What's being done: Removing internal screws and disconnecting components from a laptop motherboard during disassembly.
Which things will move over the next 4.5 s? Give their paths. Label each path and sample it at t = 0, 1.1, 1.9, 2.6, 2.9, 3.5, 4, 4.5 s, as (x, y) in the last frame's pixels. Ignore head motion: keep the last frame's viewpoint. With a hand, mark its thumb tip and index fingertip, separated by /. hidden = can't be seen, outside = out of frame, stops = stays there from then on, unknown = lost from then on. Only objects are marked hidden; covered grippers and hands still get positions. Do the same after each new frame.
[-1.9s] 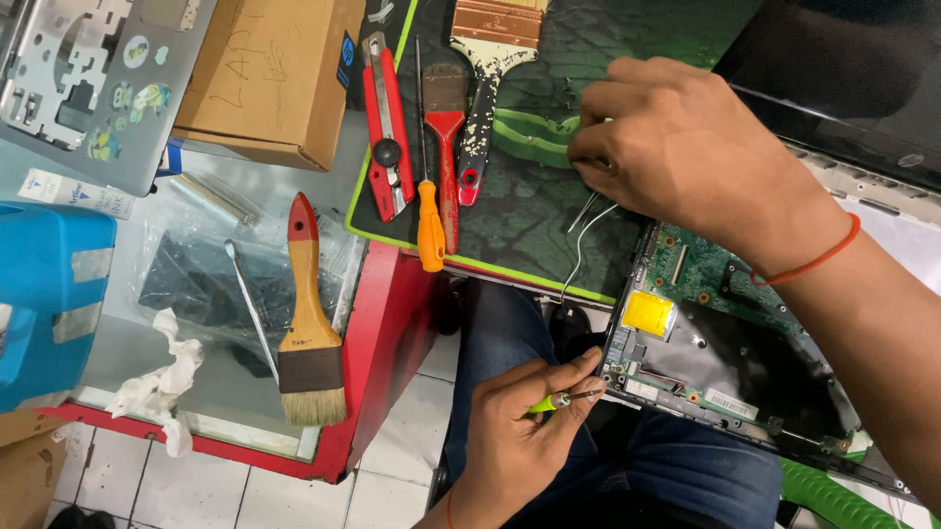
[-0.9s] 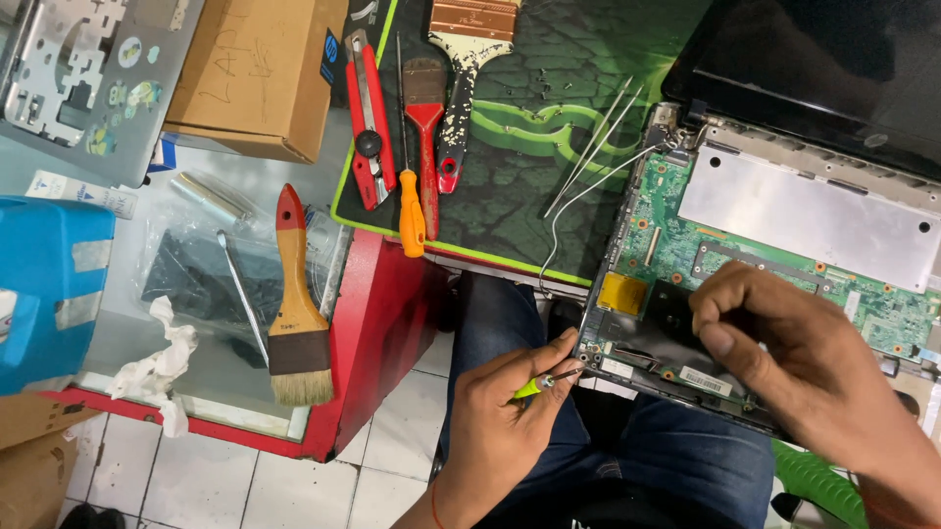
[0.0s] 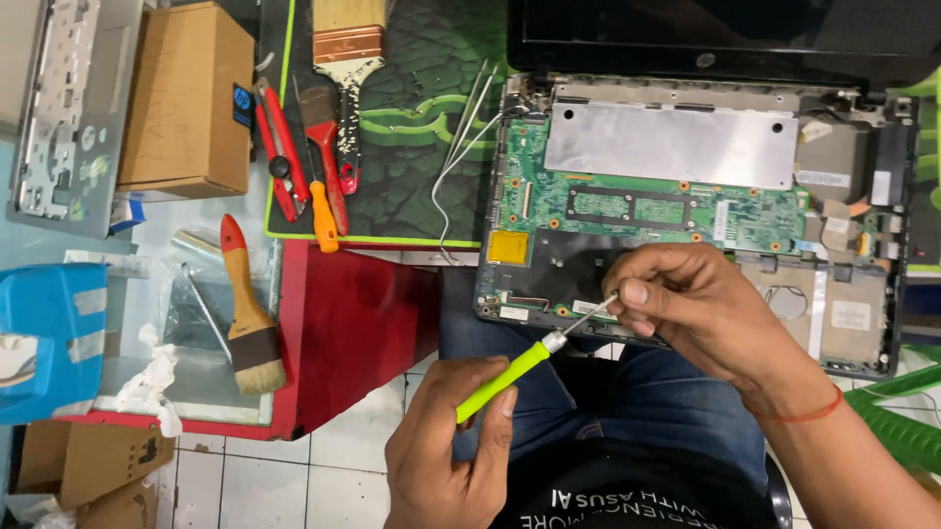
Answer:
lime green screwdriver: (529, 359) (556, 344) (507, 327) (448, 331) (456, 323) (477, 318) hidden hidden
tiny screw: (615, 297) (618, 285) (588, 287) hidden hidden hidden hidden hidden
left hand: (506, 395)/(503, 369) (527, 375)/(529, 356) (480, 350)/(474, 328) (444, 343)/(444, 326) (454, 334)/(451, 324) (460, 350)/(488, 330) (453, 359)/(479, 354) (449, 334)/(475, 335)
right hand: (625, 289)/(613, 299) (629, 283)/(617, 285) (600, 312)/(590, 286) (532, 347)/(528, 300) (534, 336)/(530, 299) (533, 331)/(531, 302) (539, 327)/(530, 304) (533, 327)/(540, 302)

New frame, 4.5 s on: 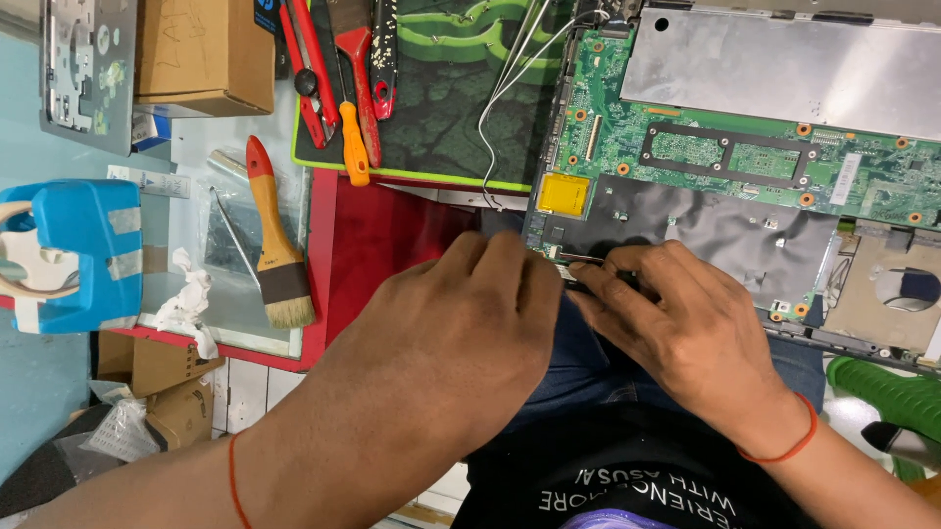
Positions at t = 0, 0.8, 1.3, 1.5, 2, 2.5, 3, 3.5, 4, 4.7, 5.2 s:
lime green screwdriver: hidden hidden hidden hidden hidden (372, 237) (391, 288) (467, 287) (470, 290) stops
left hand: (479, 297)/(509, 301) (526, 325)/(560, 304) (497, 336)/(518, 331) (489, 322)/(517, 290) (500, 322)/(506, 333) (363, 250)/(352, 234) (377, 293)/(373, 283) (458, 298)/(456, 281) (463, 300)/(460, 285) (458, 301)/(458, 288) (460, 309)/(459, 292)
right hand: (576, 295)/(588, 268) (585, 301)/(584, 268) (576, 294)/(582, 268) (572, 292)/(579, 270) (585, 295)/(586, 268) (598, 307)/(590, 272) (599, 313)/(588, 274) (599, 293)/(591, 284) (514, 25)/(519, 14) (502, 7)/(511, 21) (608, 190)/(600, 158)

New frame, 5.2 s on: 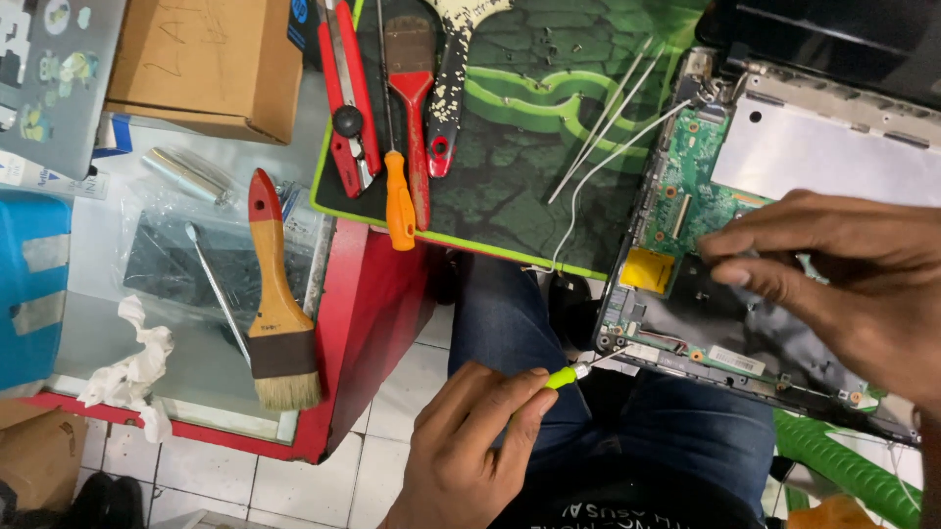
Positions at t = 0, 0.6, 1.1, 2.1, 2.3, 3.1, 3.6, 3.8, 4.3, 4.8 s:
lime green screwdriver: (559, 379) (607, 420) (637, 413) (659, 384) (669, 385) (697, 406) (703, 414) (711, 413) (658, 382) (648, 377)
left hand: (546, 396)/(541, 374) (592, 441)/(580, 424) (608, 445)/(616, 415) (628, 402)/(627, 444) (649, 406)/(638, 437) (693, 439)/(673, 408) (702, 441)/(680, 439) (706, 442)/(695, 434) (656, 409)/(622, 429) (610, 418)/(642, 430)
right hand: (721, 280)/(714, 246) (694, 374)/(677, 365) (701, 361)/(683, 368) (666, 355)/(633, 338) (664, 354)/(631, 341) (678, 367)/(656, 348) (667, 375)/(648, 348) (664, 379)/(652, 355) (646, 389)/(641, 345) (644, 384)/(637, 352)

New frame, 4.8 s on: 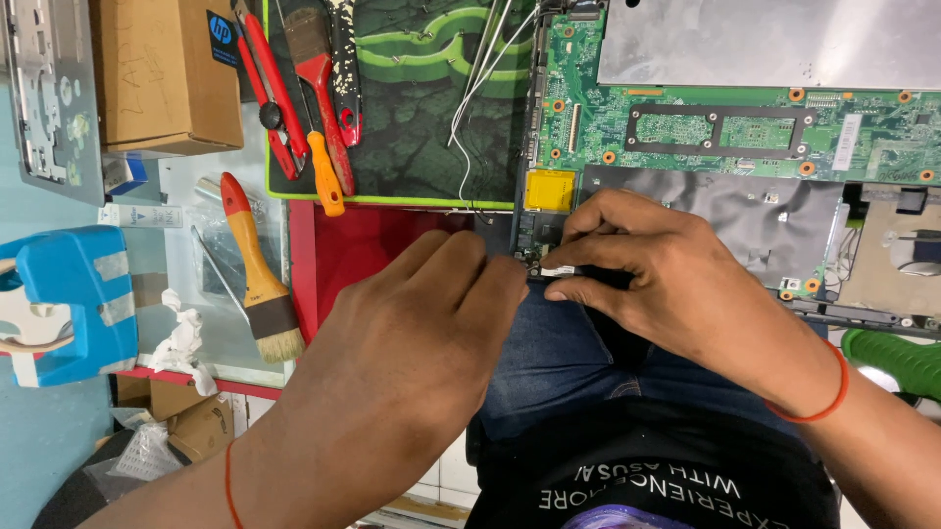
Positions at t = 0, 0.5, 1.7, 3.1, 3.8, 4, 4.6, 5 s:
left hand: (470, 320)/(490, 326) (468, 331)/(542, 270) (489, 322)/(514, 332) (486, 305)/(502, 308) (489, 295)/(500, 291) (483, 323)/(495, 337) (540, 329)/(534, 346) (503, 330)/(513, 322)
right hand: (552, 296)/(545, 267) (555, 300)/(546, 268) (554, 299)/(536, 260) (551, 290)/(543, 263) (549, 292)/(538, 266) (560, 285)/(546, 261) (470, 53)/(469, 45) (654, 19)/(656, 32)

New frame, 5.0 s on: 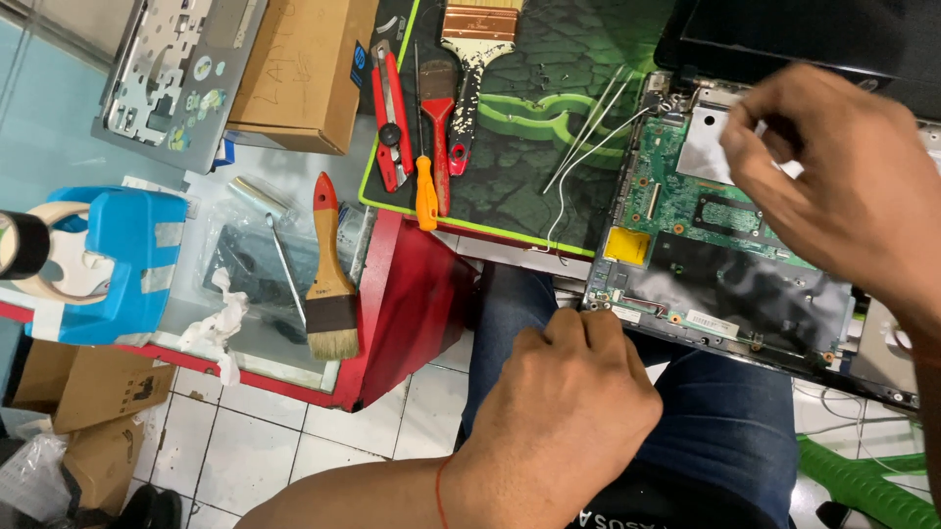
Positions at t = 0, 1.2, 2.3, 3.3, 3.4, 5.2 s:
tiny screw: hidden (927, 380) outside hidden hidden hidden
left hand: (594, 354)/(598, 350) outside outside outside outside outside
right hand: (744, 135)/(740, 145) outside/(931, 372) outside outside outside unknown

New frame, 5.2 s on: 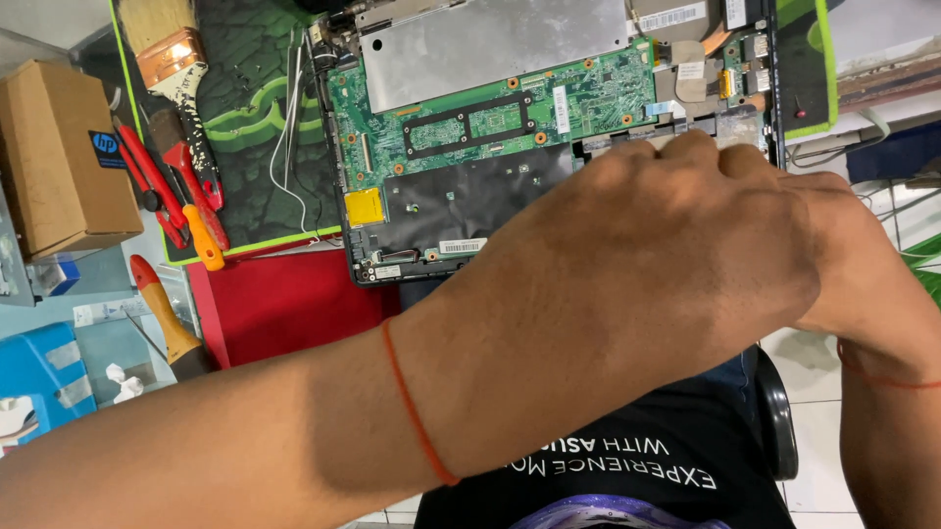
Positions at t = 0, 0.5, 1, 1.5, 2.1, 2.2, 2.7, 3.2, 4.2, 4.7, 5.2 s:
lime green screwdriver: hidden hidden hidden hidden hidden hidden (618, 277) (630, 272) (538, 274) (463, 292) (504, 293)
left hand: (733, 279)/(734, 324) (663, 298)/(656, 328) (668, 314)/(665, 311) (675, 281)/(657, 296) (689, 347)/(670, 348) (666, 314)/(653, 299) (630, 291)/(598, 278) (641, 283)/(606, 268) (538, 297)/(521, 274) (466, 302)/(448, 296) (475, 301)/(500, 274)

